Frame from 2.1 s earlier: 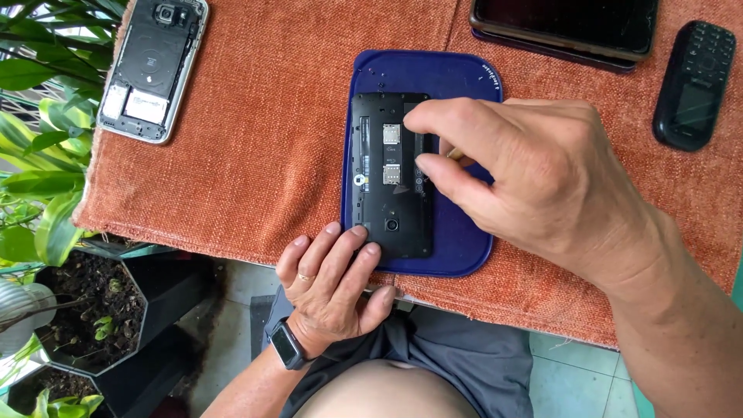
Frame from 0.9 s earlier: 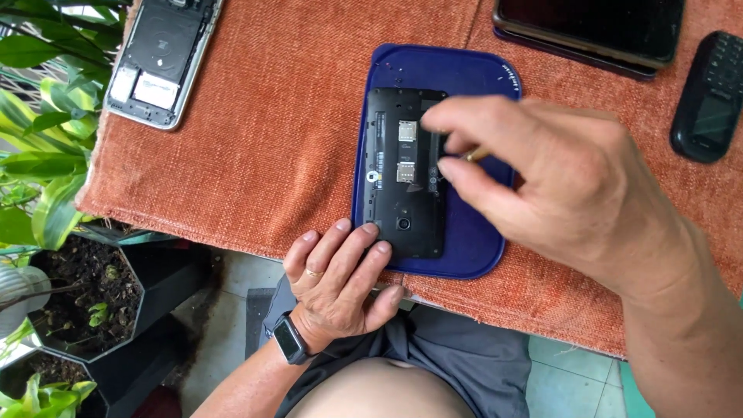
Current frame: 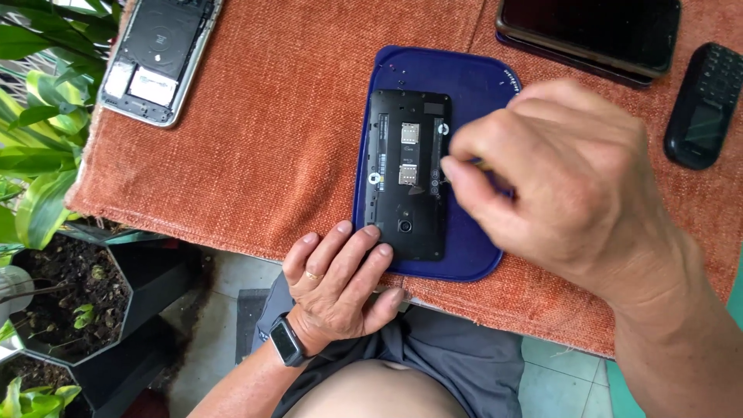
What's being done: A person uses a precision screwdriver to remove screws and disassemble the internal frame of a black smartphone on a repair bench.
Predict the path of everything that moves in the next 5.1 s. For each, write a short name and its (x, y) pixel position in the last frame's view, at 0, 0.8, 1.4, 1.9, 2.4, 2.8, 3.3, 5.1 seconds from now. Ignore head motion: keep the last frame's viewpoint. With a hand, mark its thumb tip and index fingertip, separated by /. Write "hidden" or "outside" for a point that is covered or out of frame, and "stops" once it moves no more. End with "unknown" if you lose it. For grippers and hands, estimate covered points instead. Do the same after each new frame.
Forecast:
gold precision screwdriver: (485, 170) (486, 162) (488, 164) (485, 162) (493, 154) (493, 154) (492, 157) hidden
left hand: (400, 295)/(389, 251) (399, 293)/(390, 250) (394, 298)/(390, 252) (393, 281)/(387, 252) (377, 224)/(367, 202) (380, 225)/(369, 205) (382, 225)/(371, 206) (355, 231)/(351, 211)
right hand: (454, 139)/(480, 159) (468, 135)/(471, 152) (462, 138)/(476, 157) (471, 163)/(453, 133) (461, 162)/(467, 122) (459, 160)/(465, 126) (465, 161)/(465, 130) (484, 187)/(449, 165)

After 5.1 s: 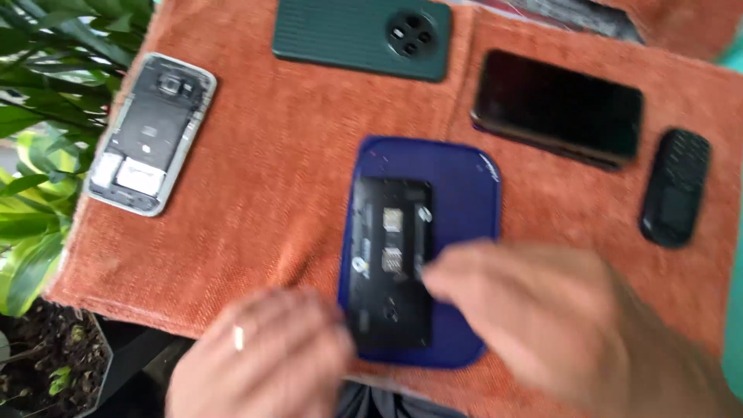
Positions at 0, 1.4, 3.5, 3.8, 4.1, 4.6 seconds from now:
gold precision screwdriver: hidden (455, 257) (485, 281) (489, 267) (491, 258) (488, 264)
left hand: (340, 336)/(335, 316) (387, 378)/(364, 297) outside (379, 364)/(371, 326) (391, 346)/(380, 320) (392, 364)/(375, 320)
right hand: (466, 322)/(431, 287) (454, 261)/(424, 241) (478, 280)/(443, 262) (472, 267)/(445, 244) (463, 259)/(449, 235) (465, 262)/(445, 232)

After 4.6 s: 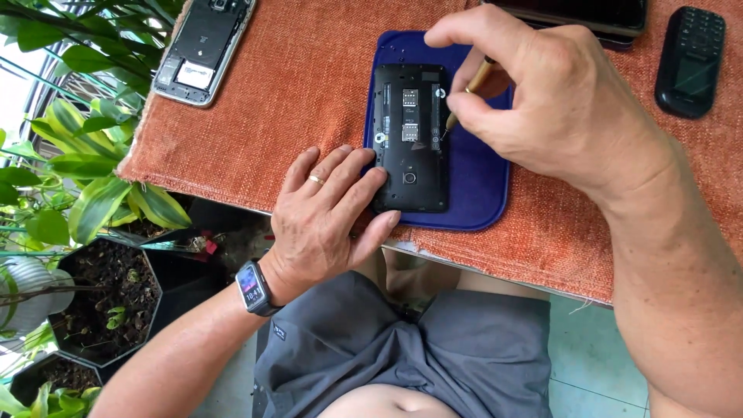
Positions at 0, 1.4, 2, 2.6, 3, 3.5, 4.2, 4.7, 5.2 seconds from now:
gold precision screwdriver: (476, 81) (481, 83) (488, 80) (469, 97) (473, 93) (478, 88) (474, 89) stops
left hand: (398, 213)/(381, 174) (392, 68)/(379, 88) (401, 44)/(388, 55) (456, 131)/(440, 137) (431, 147)/(419, 158) (389, 245)/(384, 200) (379, 240)/(382, 200) (382, 238)/(384, 200) (379, 247)/(378, 208)
right hand: (458, 91)/(433, 42) (463, 100)/(440, 53) (449, 93)/(461, 54) (469, 102)/(432, 53) (451, 104)/(446, 50) (471, 100)/(433, 54) (462, 104)/(433, 41) (454, 96)/(434, 45) (463, 102)/(431, 52)

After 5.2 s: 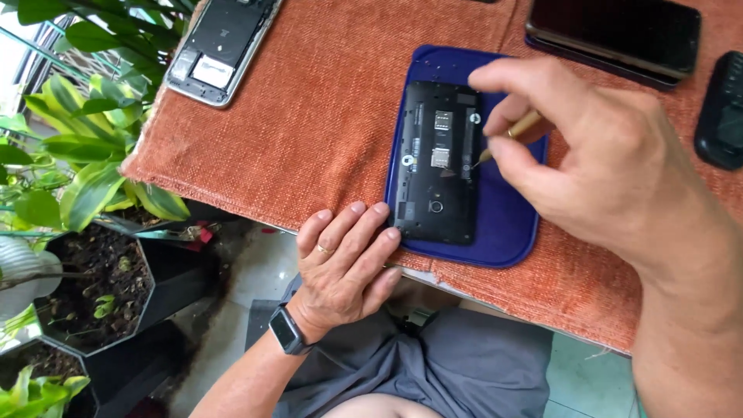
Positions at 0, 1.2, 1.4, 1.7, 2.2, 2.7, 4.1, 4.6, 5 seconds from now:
gold precision screwdriver: (519, 127) (523, 129) (524, 130) (529, 130) (526, 129) (518, 133) (526, 124) (535, 128) (542, 130)
black smartphone with exposed SIM slots: (440, 161) (440, 161) (440, 161) (440, 161) (440, 161) (440, 161) (440, 161) (447, 176) (449, 178)
left hand: (396, 274)/(397, 233) (392, 273)/(397, 232) (391, 273)/(398, 234) (392, 276)/(398, 234) (377, 253)/(379, 223) (377, 252)/(380, 220) (419, 130)/(405, 92) (450, 148)/(421, 87) (429, 168)/(408, 117)
right hand: (505, 137)/(480, 83) (496, 123)/(502, 74) (492, 125)/(508, 78) (496, 132)/(512, 82) (503, 126)/(502, 78) (504, 120)/(485, 89) (505, 129)/(495, 77) (508, 138)/(494, 86) (508, 153)/(507, 94)

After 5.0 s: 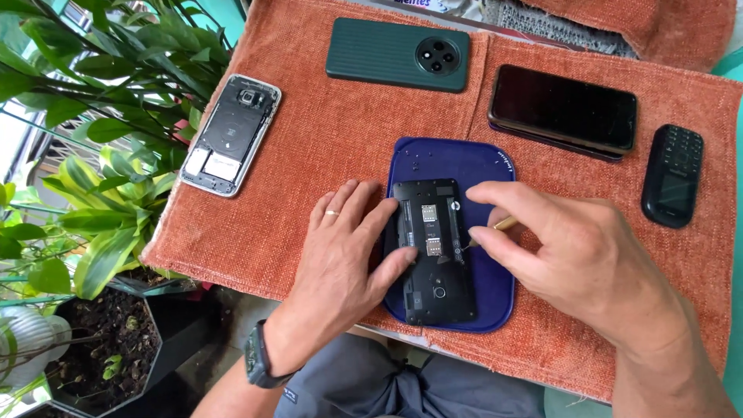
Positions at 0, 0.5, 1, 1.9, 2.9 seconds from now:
left hand: (414, 250)/(394, 202) (400, 164)/(385, 109) (412, 149)/(393, 109) (396, 134)/(386, 106) (421, 145)/(408, 110)

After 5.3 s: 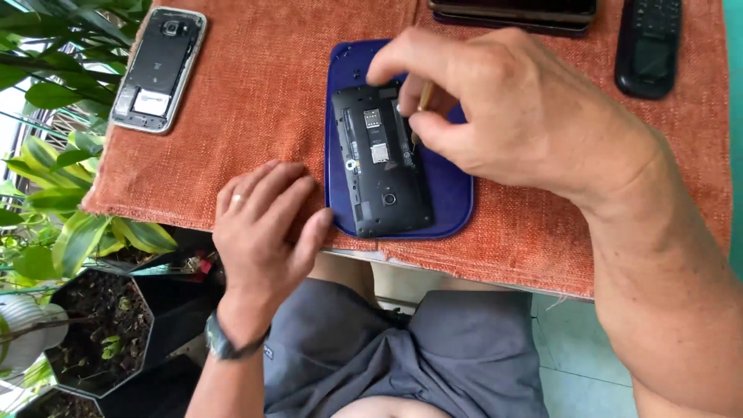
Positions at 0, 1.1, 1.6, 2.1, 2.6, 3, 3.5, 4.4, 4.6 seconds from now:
gold precision screwdriver: (425, 98) (421, 93) (412, 105) (420, 93) (422, 104) (418, 99) (426, 91) (429, 87) (424, 97)
left hand: (328, 212)/(315, 187) (295, 206)/(304, 192) (294, 205)/(303, 191) (296, 204)/(308, 191) (302, 202)/(311, 190) (299, 201)/(311, 188) stops
right hand: (423, 105)/(383, 75) (401, 111)/(383, 75) (402, 122)/(370, 84) (404, 103)/(383, 70) (418, 115)/(383, 74) (409, 104)/(385, 73) (411, 109)/(386, 68) (409, 110)/(388, 66) (416, 111)/(385, 75)

